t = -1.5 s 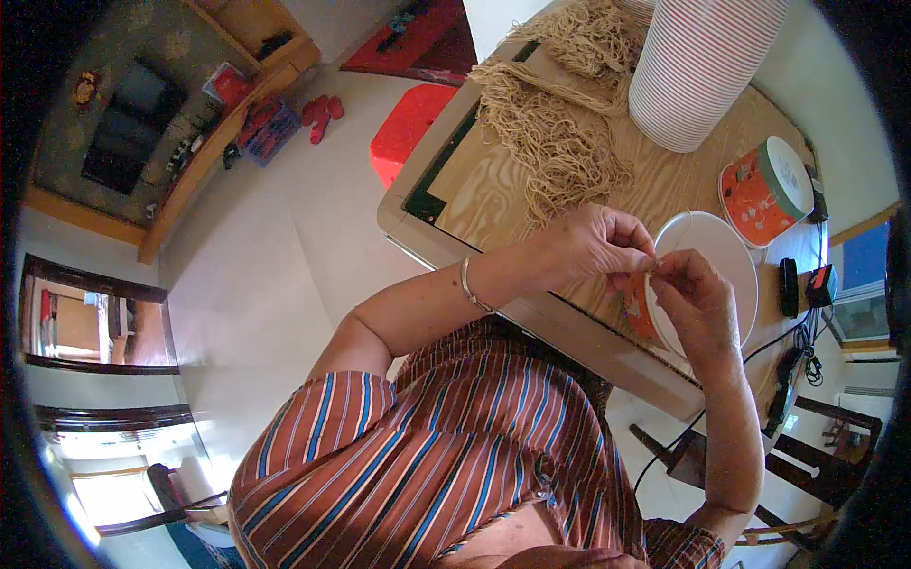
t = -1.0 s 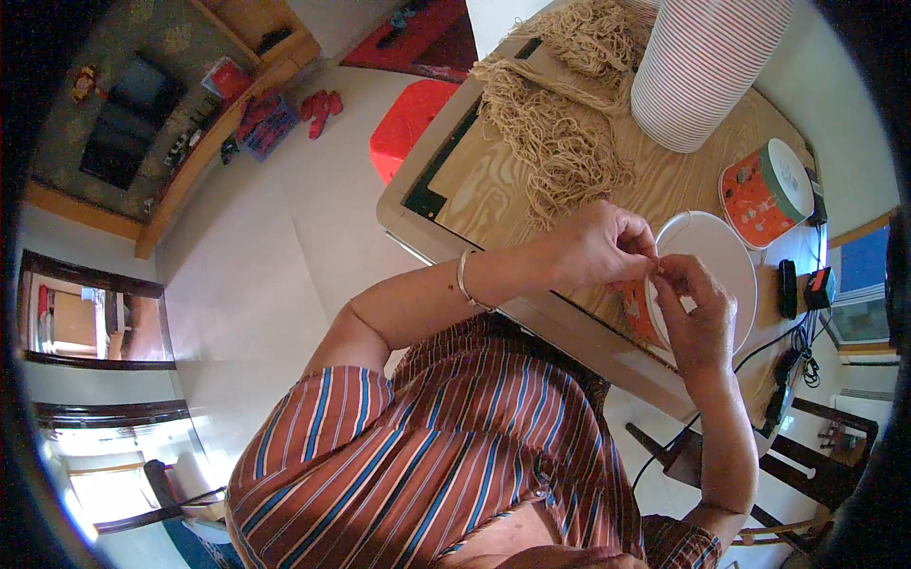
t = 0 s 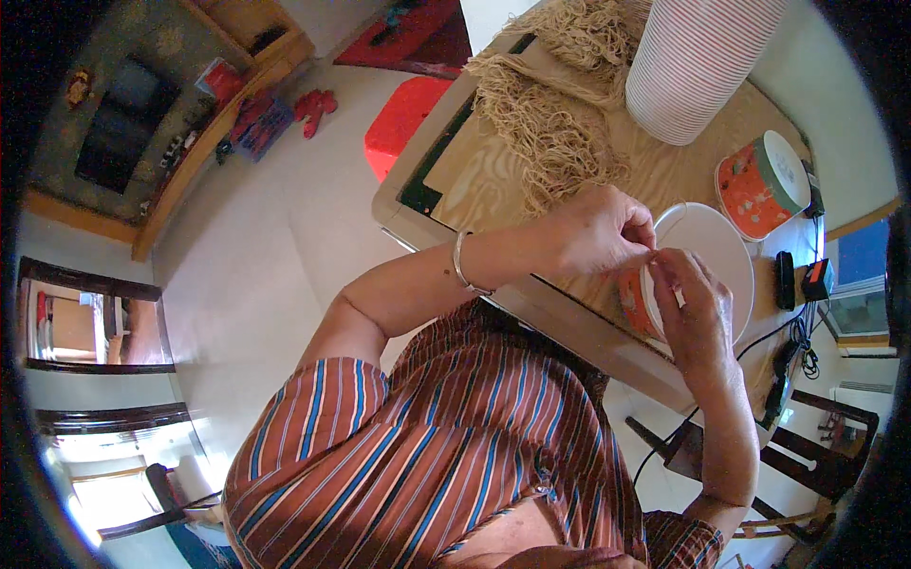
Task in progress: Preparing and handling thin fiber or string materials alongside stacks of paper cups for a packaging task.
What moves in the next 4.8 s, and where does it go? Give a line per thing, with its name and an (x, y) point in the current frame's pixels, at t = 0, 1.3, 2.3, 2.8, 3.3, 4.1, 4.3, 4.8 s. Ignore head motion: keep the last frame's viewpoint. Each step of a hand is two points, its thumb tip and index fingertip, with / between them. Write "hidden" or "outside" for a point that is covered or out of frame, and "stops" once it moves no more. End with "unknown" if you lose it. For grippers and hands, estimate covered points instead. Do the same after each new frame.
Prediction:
left hand: (655, 257)/(644, 254) (643, 274)/(643, 258) (642, 282)/(643, 264) (637, 277)/(635, 271) (637, 284)/(634, 272) (631, 291)/(631, 281) (633, 288)/(630, 280) (638, 277)/(647, 257)
right hand: (660, 273)/(661, 260) (668, 256)/(661, 265) (668, 260)/(662, 270) (663, 264)/(660, 276) (662, 264)/(659, 278) (674, 270)/(669, 278) stops

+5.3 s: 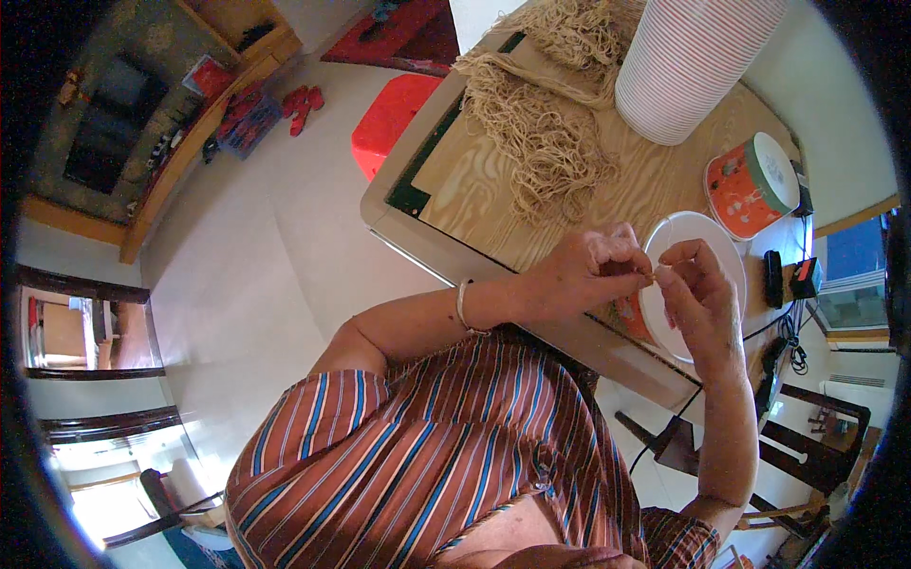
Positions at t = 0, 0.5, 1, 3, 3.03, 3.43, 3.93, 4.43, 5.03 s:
orange paper tub with white interior: (685, 284) (687, 284) (687, 281) (686, 283) (686, 283) (686, 280) (685, 292) (688, 290) (698, 256)
single strand of tan twine: (653, 276) (654, 276) (651, 273) (662, 278) (662, 279) (663, 276) (661, 274) (666, 266) (677, 276)
left hand: (640, 290)/(648, 278) (641, 285)/(644, 274) (637, 281)/(638, 267) (641, 282)/(642, 273) (641, 283)/(643, 276) (639, 291)/(642, 284) (621, 277)/(628, 275) (637, 238)/(661, 230) (651, 313)/(665, 297)
right hand: (665, 266)/(667, 275) (664, 279)/(672, 282) (665, 271)/(674, 275) (672, 258)/(678, 240) (671, 257)/(678, 238) (689, 248)/(694, 235) (686, 251)/(690, 244) (683, 246)/(685, 240) (687, 281)/(687, 269)

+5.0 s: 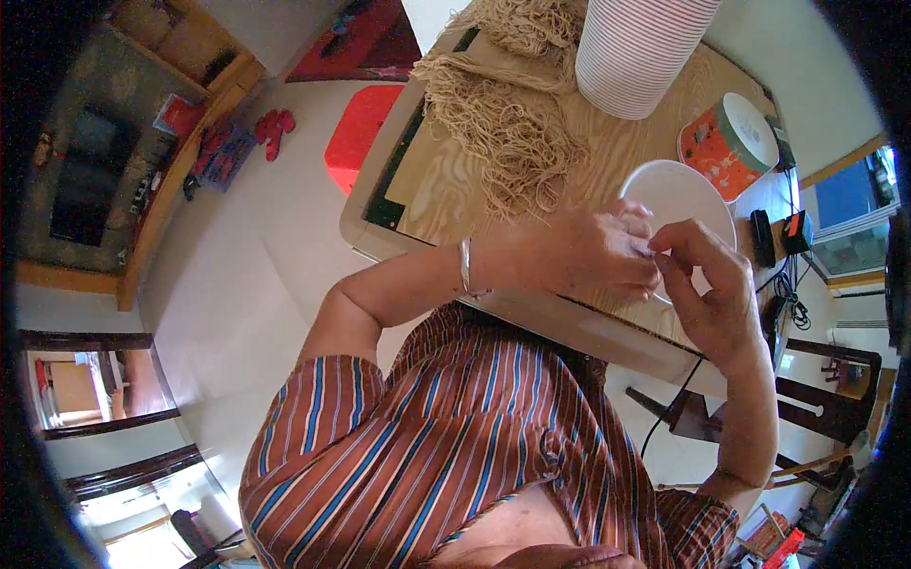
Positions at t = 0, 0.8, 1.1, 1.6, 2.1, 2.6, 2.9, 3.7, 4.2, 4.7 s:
orange paper tub with white interior: (675, 232) (662, 234) (657, 235) (656, 244) (671, 252) stops
single strand of tan twine: (656, 255) (687, 246) (665, 240) (647, 277) (665, 251) (694, 208) (693, 232) (682, 235) (692, 230) (673, 228)
left hand: (636, 293)/(648, 276) (662, 241)/(664, 226) (644, 212)/(646, 198) (612, 247)/(615, 235) (642, 252)/(647, 233) (604, 182)/(608, 181) (646, 218)/(642, 206) (633, 232)/(635, 223) (637, 232)/(630, 224) (635, 227)/(638, 216)
right hand: (665, 260)/(663, 248) (675, 302)/(700, 255) (645, 304)/(670, 259) (700, 324)/(687, 316) (655, 261)/(658, 222) (757, 254)/(741, 246) (726, 263)/(731, 202) (663, 238)/(658, 233) (635, 240)/(637, 210) (645, 233)/(653, 228)

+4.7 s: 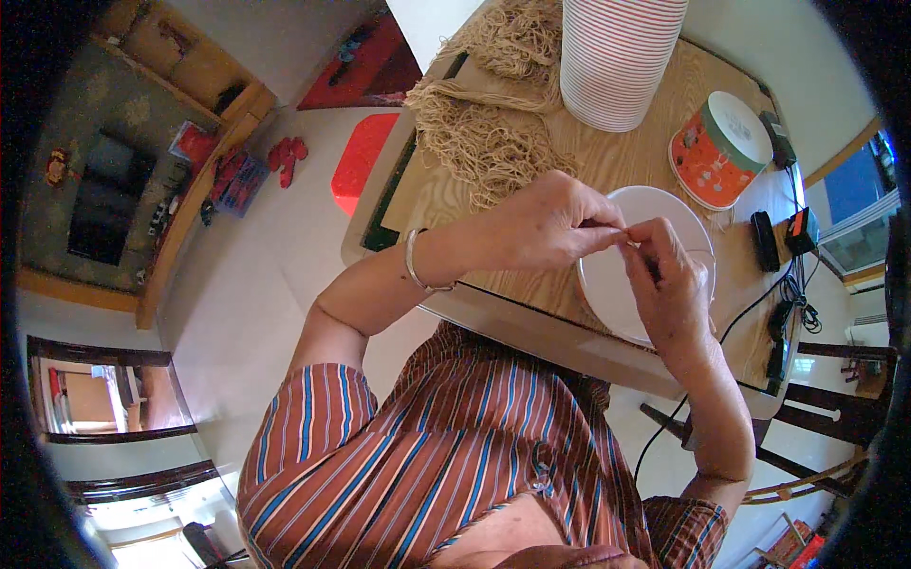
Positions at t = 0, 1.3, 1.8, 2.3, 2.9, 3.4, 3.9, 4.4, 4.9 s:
single strand of tan twine: (655, 240) (652, 247) (647, 236) (644, 229) (632, 232) (637, 243) stops
left hand: (613, 242)/(618, 231) (622, 238)/(605, 244) (622, 226)/(615, 228) (624, 224)/(616, 225) (606, 214)/(612, 206) (590, 231)/(601, 220) (588, 234)/(597, 221) stops
right hand: (626, 248)/(634, 242) (634, 254)/(637, 249) (638, 239)/(639, 235) (638, 240)/(641, 230) (641, 236)/(637, 248) (627, 241)/(623, 252) (623, 239)/(620, 250) (619, 236)/(615, 248) (612, 229)/(606, 241)

